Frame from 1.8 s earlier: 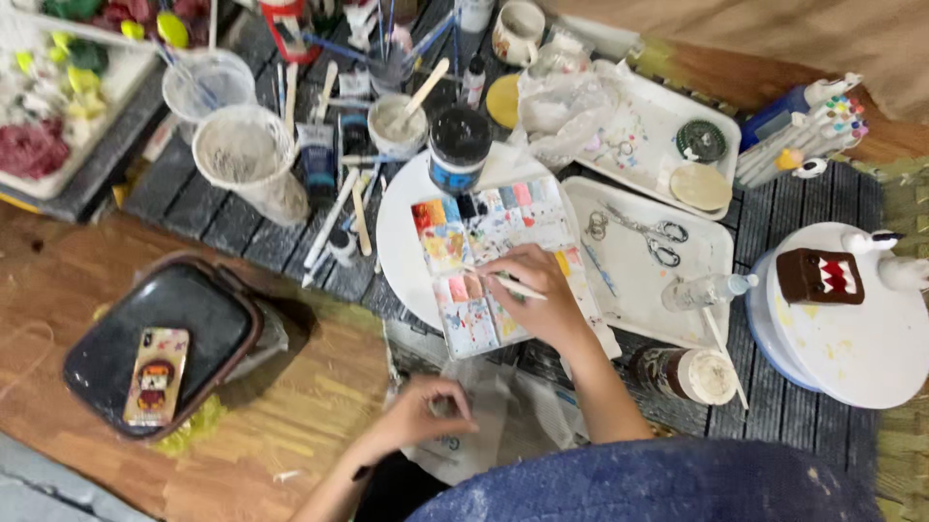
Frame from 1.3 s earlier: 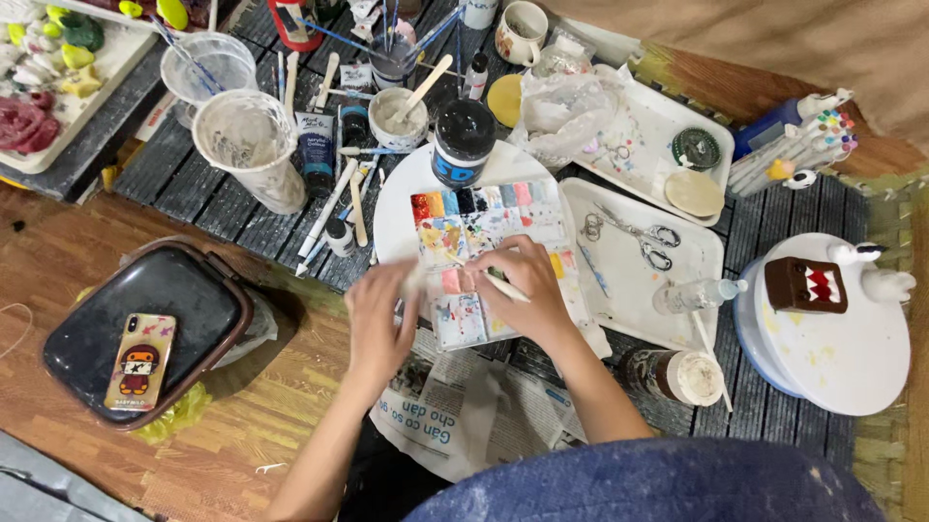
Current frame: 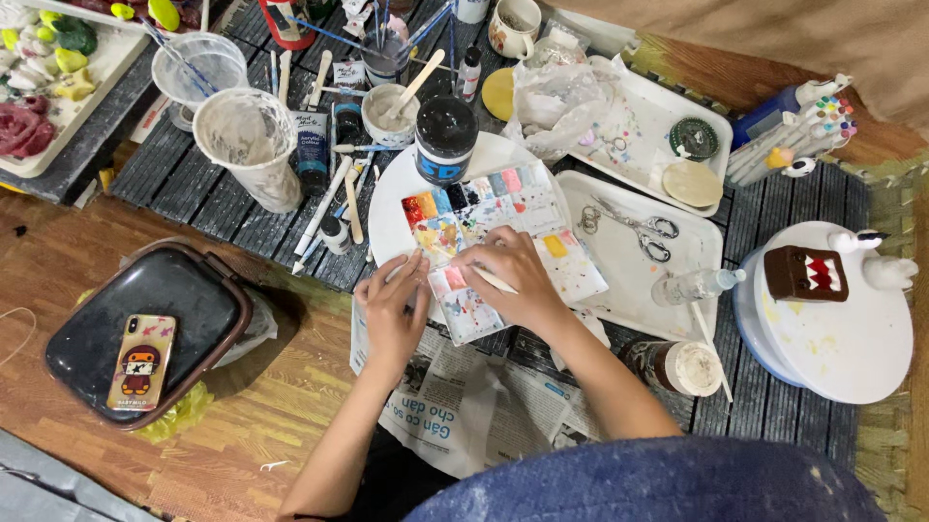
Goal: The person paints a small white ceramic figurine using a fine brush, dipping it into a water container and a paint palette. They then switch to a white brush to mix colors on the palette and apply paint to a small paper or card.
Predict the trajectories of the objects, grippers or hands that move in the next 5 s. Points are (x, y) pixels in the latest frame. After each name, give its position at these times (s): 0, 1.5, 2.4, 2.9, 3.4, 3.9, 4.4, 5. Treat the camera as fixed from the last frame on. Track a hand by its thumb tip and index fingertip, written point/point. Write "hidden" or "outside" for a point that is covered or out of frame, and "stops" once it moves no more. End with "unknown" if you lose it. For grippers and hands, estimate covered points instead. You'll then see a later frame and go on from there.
white paint brush: (485, 276) (473, 282) (475, 283) (479, 278) (530, 294) (531, 302) (494, 277) (467, 268)
left hand: (425, 288)/(424, 267) (426, 293)/(425, 267) (435, 295)/(431, 269) (431, 293)/(432, 273) (428, 244)/(423, 241) (416, 236)/(407, 230) (451, 356)/(450, 348) (427, 287)/(430, 264)
right hand: (466, 275)/(459, 268) (455, 280)/(449, 268) (455, 276)/(451, 267) (460, 276)/(455, 263) (515, 284)/(513, 275) (515, 289)/(512, 282) (475, 272)/(480, 262) (452, 260)/(464, 261)

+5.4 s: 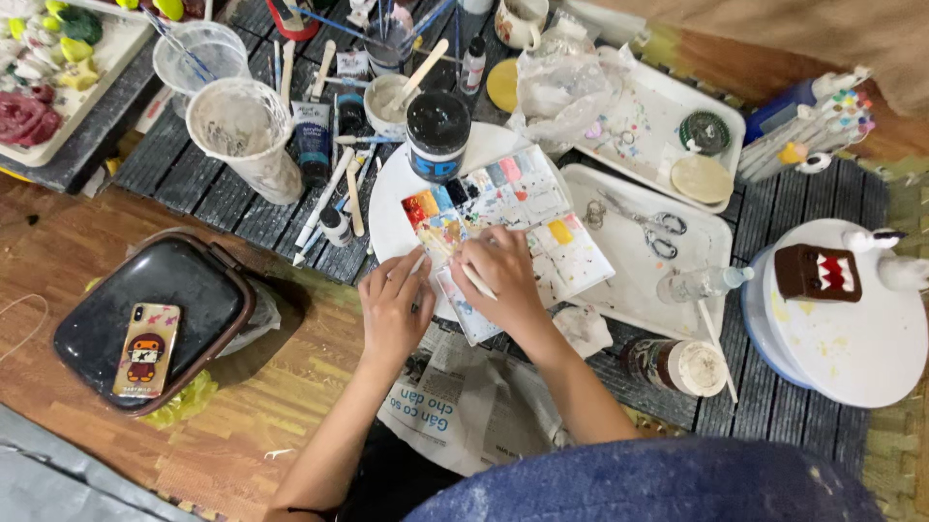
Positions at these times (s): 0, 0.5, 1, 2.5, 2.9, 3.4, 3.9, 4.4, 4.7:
white paint brush: (469, 271) (467, 267) (468, 265) (473, 264) (478, 265) (488, 269) (508, 285) (503, 286) (492, 277)
left hand: (426, 285)/(427, 260) (430, 292)/(431, 270) (433, 284)/(427, 272) (458, 289)/(436, 276) (455, 290)/(435, 275) (451, 289)/(437, 277) (423, 235)/(409, 231) (431, 279)/(423, 275) (452, 313)/(448, 313)
right hand: (453, 260)/(463, 263) (447, 260)/(457, 256) (451, 254)/(464, 257) (459, 254)/(471, 254) (461, 256)/(474, 260) (465, 262)/(479, 264) (492, 273)/(505, 276) (484, 278)/(500, 277) (471, 274)/(479, 265)

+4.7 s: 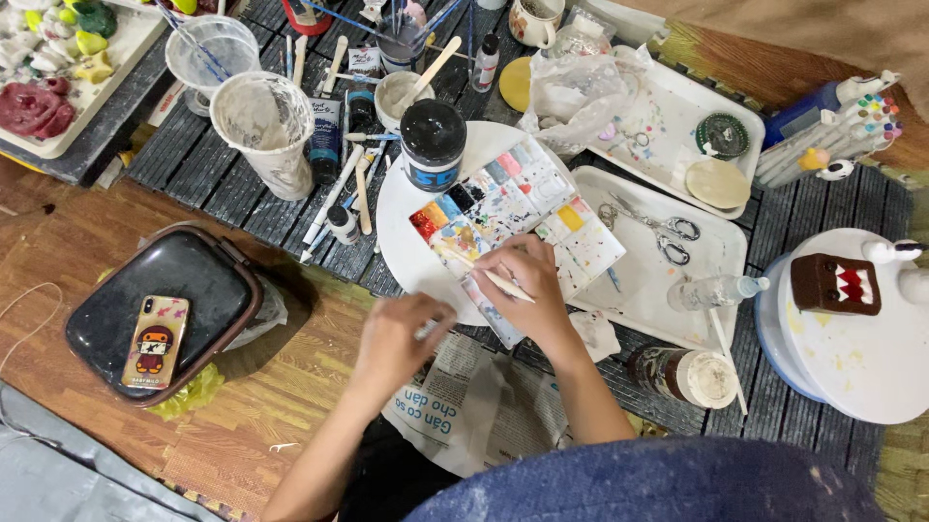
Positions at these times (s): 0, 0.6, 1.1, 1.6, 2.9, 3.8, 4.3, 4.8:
white paint brush: (496, 280) (502, 280) (510, 282) (518, 276) (512, 298) (507, 310) (485, 302) (492, 309)
left hand: (456, 315)/(452, 315) (413, 257)/(420, 248) (420, 260)/(409, 261) (434, 335)/(433, 336) (457, 344)/(460, 336) (444, 294)/(448, 279) (446, 295)/(448, 281) (456, 298)/(454, 290)
right hand: (476, 276)/(483, 268) (485, 276)/(492, 270) (496, 275)/(506, 272) (503, 268)/(514, 267) (497, 292)/(503, 288) (487, 303)/(497, 304) (472, 288)/(480, 292) (476, 298)/(486, 302)

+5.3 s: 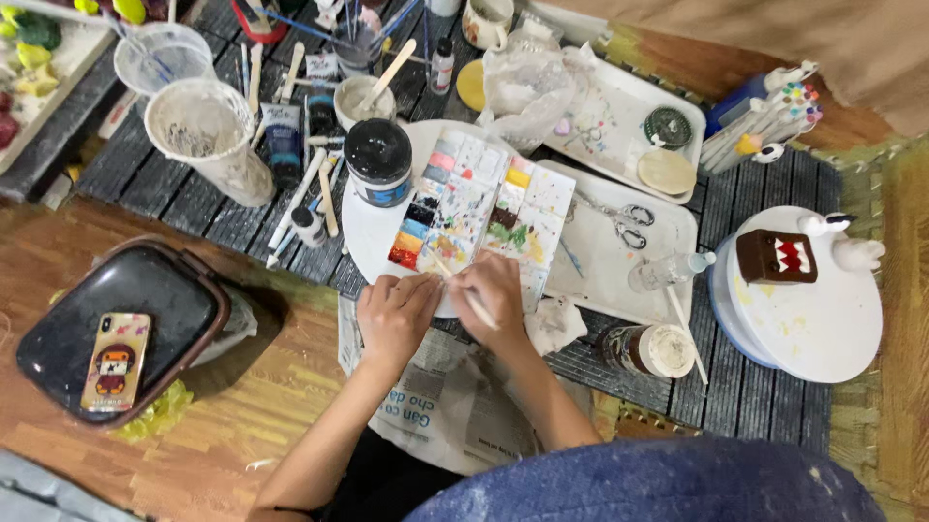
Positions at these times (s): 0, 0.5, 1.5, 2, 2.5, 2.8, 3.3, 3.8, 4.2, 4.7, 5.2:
white paint brush: (467, 294) (473, 292) (487, 290) (482, 287) (485, 291) (475, 278) (479, 282) (488, 285) (504, 303) (499, 298) (484, 281)
right hand: (450, 278)/(459, 285) (457, 278)/(470, 282) (467, 284)/(478, 285) (464, 276)/(480, 282) (463, 281)/(478, 283) (462, 268)/(471, 272) (465, 272)/(478, 277) (474, 274)/(488, 281) (485, 289)/(498, 294) (475, 286)/(494, 293) (469, 274)/(481, 270)

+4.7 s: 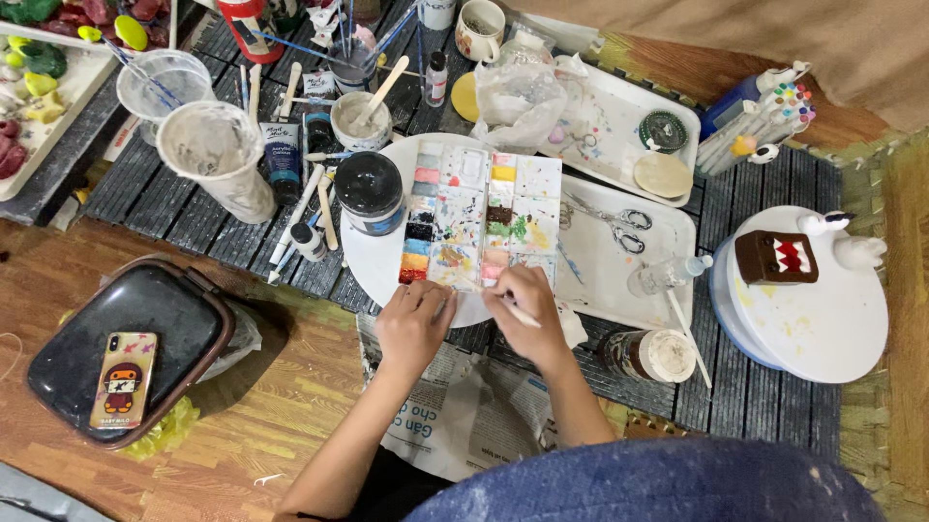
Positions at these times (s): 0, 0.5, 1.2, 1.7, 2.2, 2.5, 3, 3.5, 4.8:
white paint brush: (507, 303) (491, 286) (498, 290) (474, 280) (488, 291) (473, 289) (475, 291) (507, 314) (505, 310)
left hand: (451, 293)/(443, 297) (453, 296)/(442, 298) (454, 295)/(443, 298) (454, 296)/(443, 295) (457, 297)/(444, 298) (454, 299)/(442, 299) (455, 299)/(444, 299) (444, 292)/(437, 285) (436, 267)/(429, 260)
right hand: (483, 291)/(501, 298) (476, 280)/(488, 276) (482, 286)/(497, 286) (461, 280)/(475, 278) (471, 286)/(486, 288) (462, 282)/(473, 284) (464, 285)/(475, 285) (478, 294)/(492, 297) (490, 292)/(501, 294)

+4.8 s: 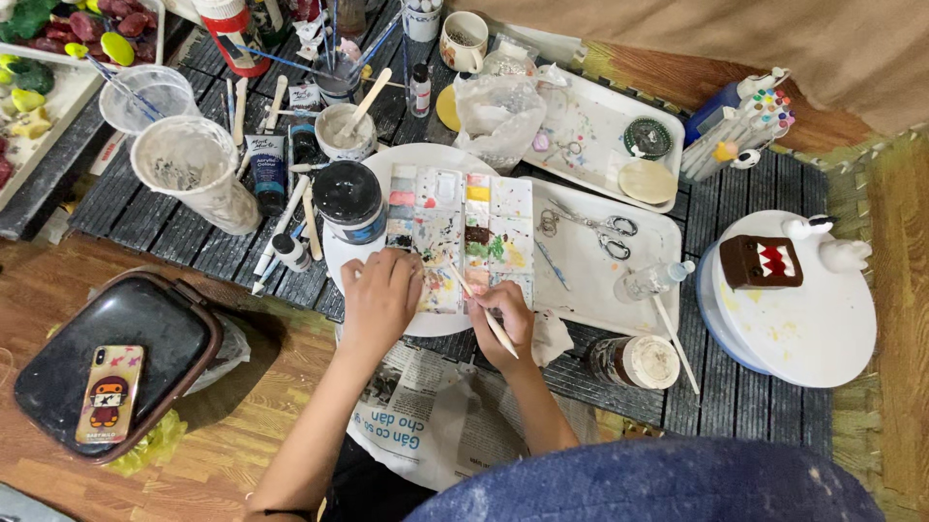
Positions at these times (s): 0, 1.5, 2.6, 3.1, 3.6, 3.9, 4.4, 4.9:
left hand: (419, 274)/(411, 266) (433, 366)/(424, 356) (421, 366)/(416, 356) (430, 330)/(427, 308) (439, 337)/(432, 307) (444, 339)/(435, 306) stops
right hand: (473, 299)/(484, 301) (468, 302)/(472, 304) (481, 297)/(490, 305) (462, 296)/(471, 303) (461, 298)/(470, 315) (461, 283)/(469, 293) (473, 291)/(475, 300) (467, 296)/(475, 306)

